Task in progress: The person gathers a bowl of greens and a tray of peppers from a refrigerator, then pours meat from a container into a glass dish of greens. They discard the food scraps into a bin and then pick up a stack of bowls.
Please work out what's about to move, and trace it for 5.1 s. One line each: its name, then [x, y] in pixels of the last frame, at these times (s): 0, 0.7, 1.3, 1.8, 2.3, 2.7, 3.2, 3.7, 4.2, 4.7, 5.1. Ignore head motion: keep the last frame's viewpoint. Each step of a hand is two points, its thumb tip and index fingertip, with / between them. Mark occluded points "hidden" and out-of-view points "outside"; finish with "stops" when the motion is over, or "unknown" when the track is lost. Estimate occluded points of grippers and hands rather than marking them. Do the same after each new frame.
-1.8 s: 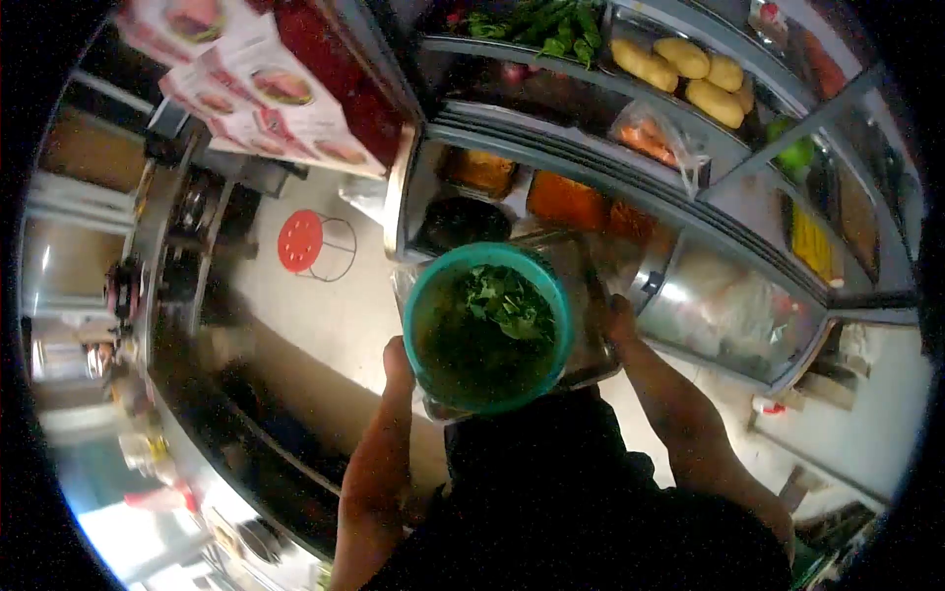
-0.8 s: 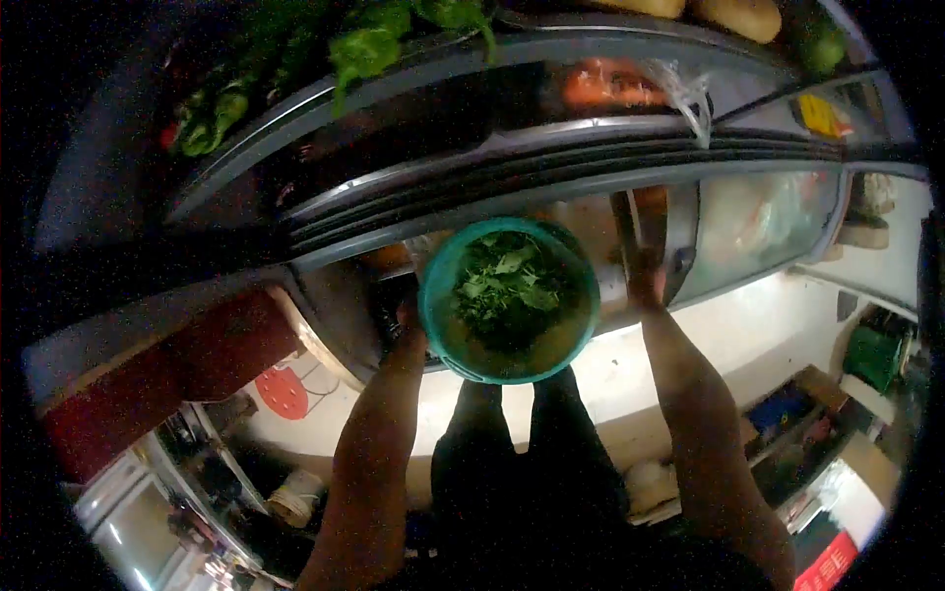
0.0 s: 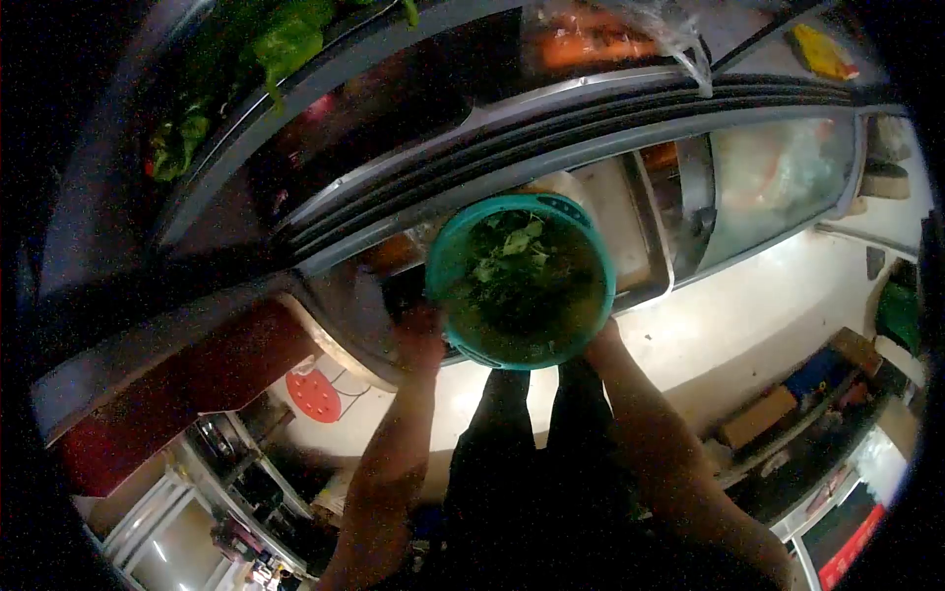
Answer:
teal colander bowl of greens: [520, 281] [436, 407] [450, 393] [448, 391] [447, 376] [460, 372] [497, 319] [523, 325] [425, 308] stops
metal tray of wrapped pale food: [614, 236] [553, 225] [586, 188] [607, 183] hidden hidden hidden hidden hidden hidden hidden
left hand: [423, 305]/[422, 296] [388, 441]/[388, 429] [394, 423]/[406, 416] [404, 426]/[404, 411] [404, 413]/[406, 404] [418, 411]/[420, 400] [458, 362]/[449, 345] [471, 377]/[466, 364] [424, 376]/[421, 368] [418, 352]/[415, 339] [408, 341]/[386, 328]
right hand: [588, 304]/[576, 299] [581, 277]/[577, 271] [639, 209]/[632, 205] [653, 169]/[645, 164] [575, 181]/[574, 171] [599, 160]/[603, 149] [629, 254]/[612, 246] [587, 346]/[588, 315] [482, 306]/[487, 293] [477, 290]/[479, 266] [480, 290]/[486, 272]

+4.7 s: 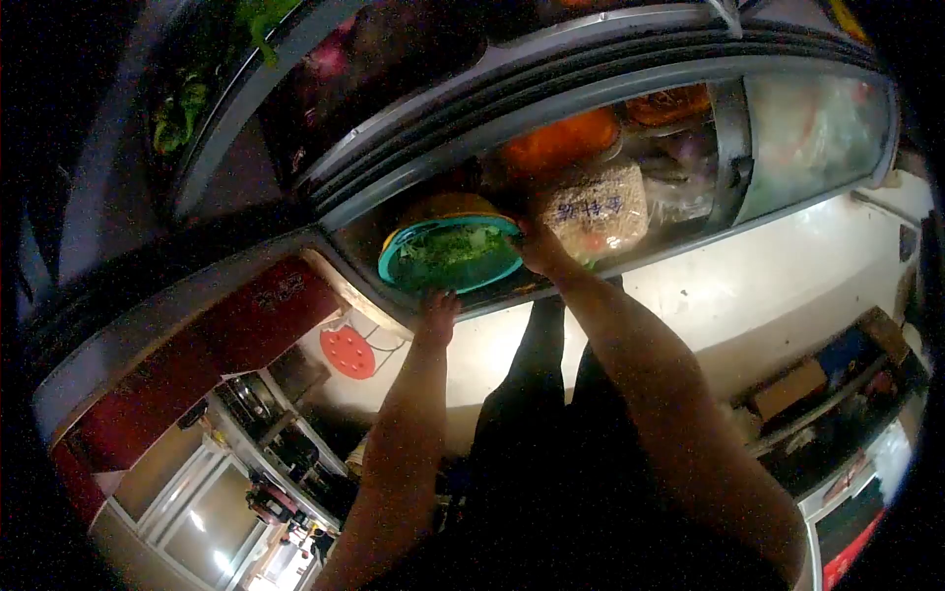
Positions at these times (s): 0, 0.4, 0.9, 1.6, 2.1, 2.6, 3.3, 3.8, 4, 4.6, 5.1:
teal colander bowl of greens: [452, 253] [452, 252] [471, 242] [598, 311] [664, 342] [707, 367] [726, 368] [719, 351] [710, 351] [741, 352] [729, 355]
metal tray of green and red peppers: [214, 62] [214, 62] [214, 62] [214, 62] [214, 62] [214, 62] [214, 62] [212, 15] [169, 32] [494, 365] [561, 318]
left hand: [448, 303]/[444, 290] [436, 292]/[414, 279] [421, 269]/[383, 249] [523, 325]/[506, 298] [601, 353]/[589, 332] [640, 379]/[635, 359] [295, 164]/[317, 167] [145, 98]/[159, 73] [96, 128]/[111, 98] [449, 468]/[451, 471] [531, 399]/[531, 383]
right hand: [506, 238]/[508, 212] [509, 237]/[515, 219] [539, 240]/[538, 223] [655, 367]/[653, 361] [690, 396]/[692, 388] [738, 412]/[728, 404] [751, 411]/[739, 410] [739, 409]/[730, 404] [736, 407]/[727, 403] [764, 401]/[756, 400] [750, 398]/[740, 400]

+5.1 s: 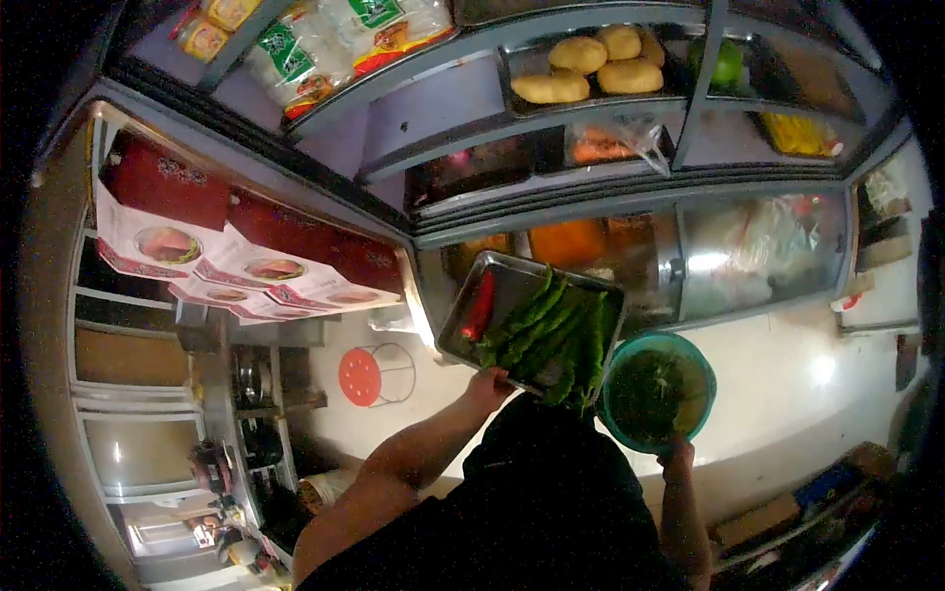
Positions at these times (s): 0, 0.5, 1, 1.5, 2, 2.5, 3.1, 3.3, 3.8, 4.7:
teal colander bowl of greens: [657, 392] [650, 396] [634, 399] [623, 395] [611, 395] [583, 329] [549, 318] [545, 318] [524, 280] [474, 265]
metal tray of green and red peppers: [534, 327] [532, 340] [519, 297] [535, 243] [553, 230] [544, 237] hidden hidden hidden hidden
left hand: [502, 373]/[505, 364] [499, 363]/[504, 364] [495, 335]/[500, 328] [518, 249]/[521, 252] [546, 233]/[558, 233] [522, 260]/[529, 265] [502, 219]/[497, 210] [499, 216]/[496, 209] [466, 224]/[477, 224] [459, 299]/[465, 293]
right hand: [677, 431]/[669, 436] [665, 443]/[657, 445] [646, 442]/[641, 442] [637, 435]/[635, 436] [626, 439]/[627, 439] [611, 369]/[611, 368] [579, 350]/[580, 353] [575, 349]/[576, 353] [553, 307]/[554, 310] [502, 258]/[508, 255]

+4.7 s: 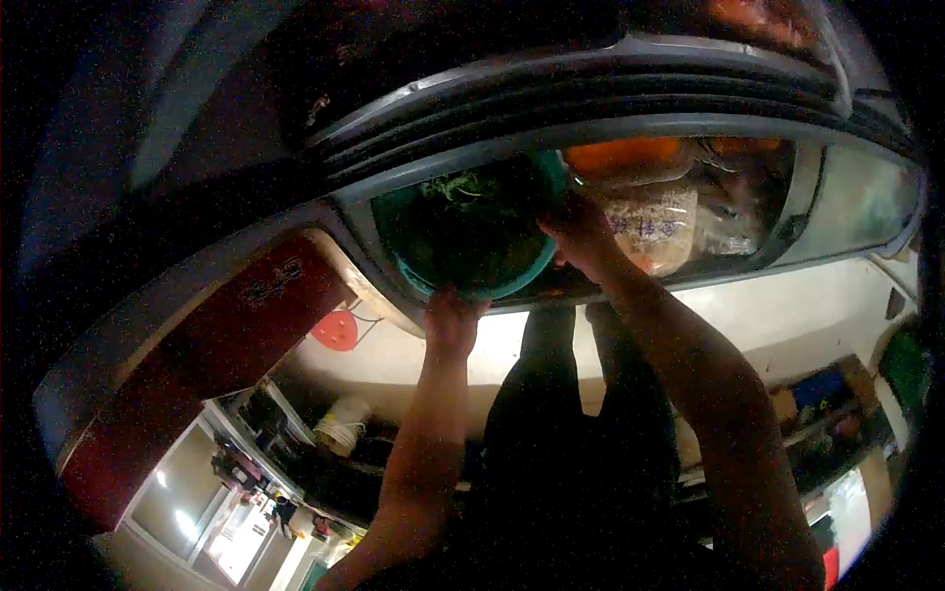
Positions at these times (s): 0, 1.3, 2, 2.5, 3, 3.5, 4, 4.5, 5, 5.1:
teal colander bowl of greens: [470, 216] [491, 315] [491, 338] [498, 327] [496, 312] [536, 231] [583, 174] [596, 160] [605, 164] [604, 166]
metal tray of green and red peppers: hidden hidden [611, 220] [586, 208] [582, 179] [637, 157] stops
left hand: [452, 283]/[457, 259] [480, 403]/[473, 380] [443, 404]/[444, 382] [456, 397]/[455, 372] [455, 382]/[449, 354] [488, 318]/[483, 293] [529, 230]/[521, 205] [551, 191]/[543, 169] [552, 197]/[530, 166] [550, 199]/[526, 167]
right hand: [538, 215]/[543, 193] [596, 114]/[591, 103] [674, 238]/[676, 239] [659, 156]/[653, 156] [689, 117]/[681, 104] [618, 260]/[616, 250] [652, 189]/[646, 179] [674, 140]/[659, 131] [649, 200]/[650, 175] [635, 206]/[642, 179]

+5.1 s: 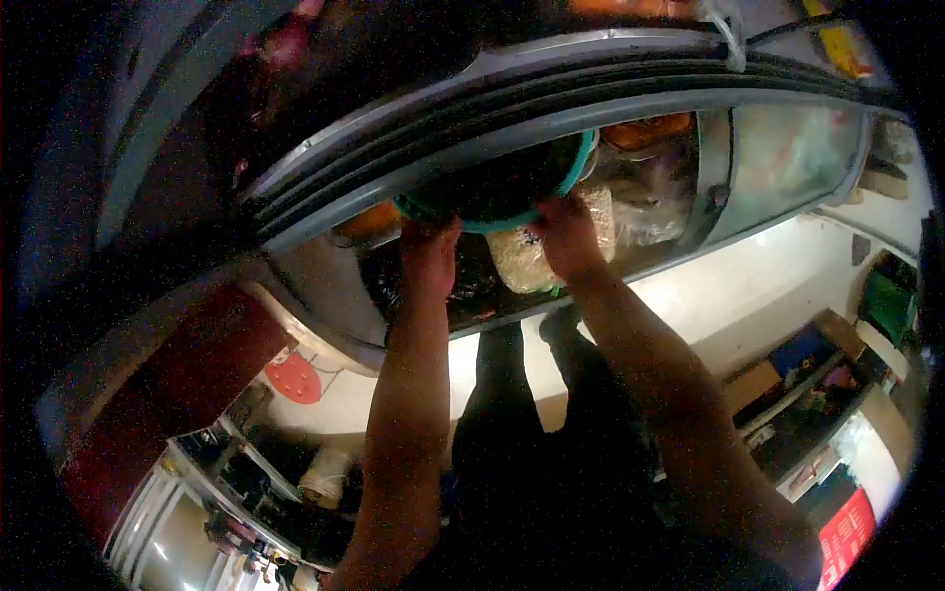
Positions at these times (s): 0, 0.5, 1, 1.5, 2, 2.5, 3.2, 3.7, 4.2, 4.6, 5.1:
teal colander bowl of greens: [496, 182] [484, 174] [498, 187] [520, 281] [451, 378] [416, 442] [385, 457] [395, 412] [447, 249] hidden hidden
metal tray of green and red peppers: [547, 169] [547, 169] [547, 169] [547, 169] [526, 175] [591, 303] [147, 51] [141, 33] [117, 57] stops
left hand: [449, 223]/[426, 198] [444, 215]/[414, 180] [482, 243]/[462, 213] [456, 346]/[451, 319] [405, 434]/[402, 415] [393, 487]/[392, 470] [371, 501]/[376, 476] [379, 460]/[381, 441] [435, 322]/[417, 305] [398, 155]/[396, 145] [362, 151]/[368, 136]
right hand: [532, 213]/[536, 187] [506, 199]/[509, 175] [555, 199]/[550, 192] [617, 292]/[609, 279] [540, 202]/[543, 181] [690, 340]/[684, 333] unknown

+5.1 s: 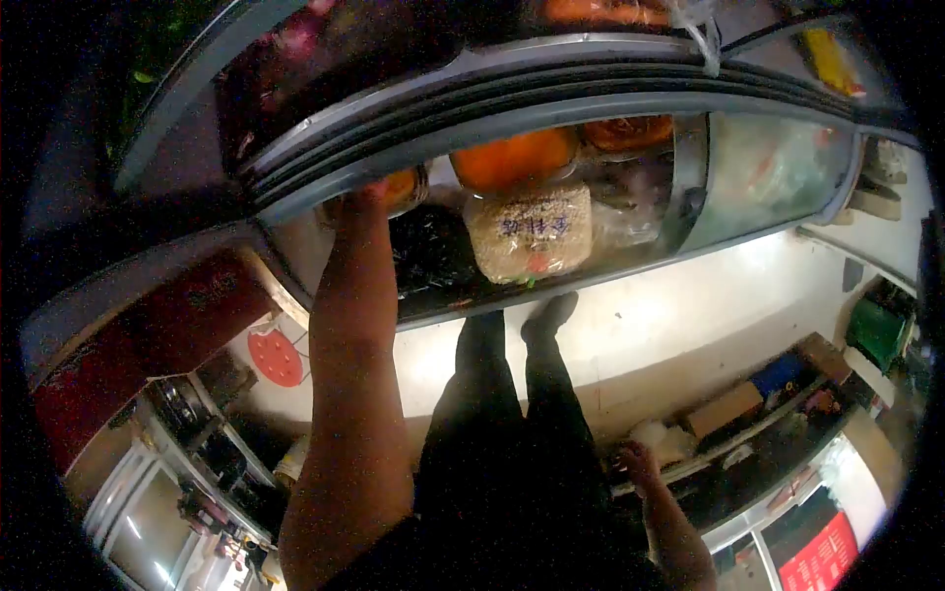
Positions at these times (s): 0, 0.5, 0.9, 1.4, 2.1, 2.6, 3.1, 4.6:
teal colander bowl of greens: hidden hidden hidden [444, 249] outside outside outside hidden
small tray of yellow-brown food: [393, 191] [393, 191] [393, 191] [393, 191] [393, 191] [386, 204] [387, 201] [506, 150]
left hand: [357, 136]/[364, 123] [363, 134]/[372, 121] [375, 133]/[386, 121] [400, 316]/[398, 311] [360, 83]/[389, 86] [345, 212]/[351, 215] [343, 222]/[350, 218] [489, 181]/[495, 181]
right hand: [622, 452]/[619, 444] [630, 448]/[627, 443] [622, 452]/[620, 445] [638, 440]/[632, 435] [636, 406]/[629, 402] [446, 225]/[445, 229] [409, 188]/[405, 191] [561, 155]/[552, 159]

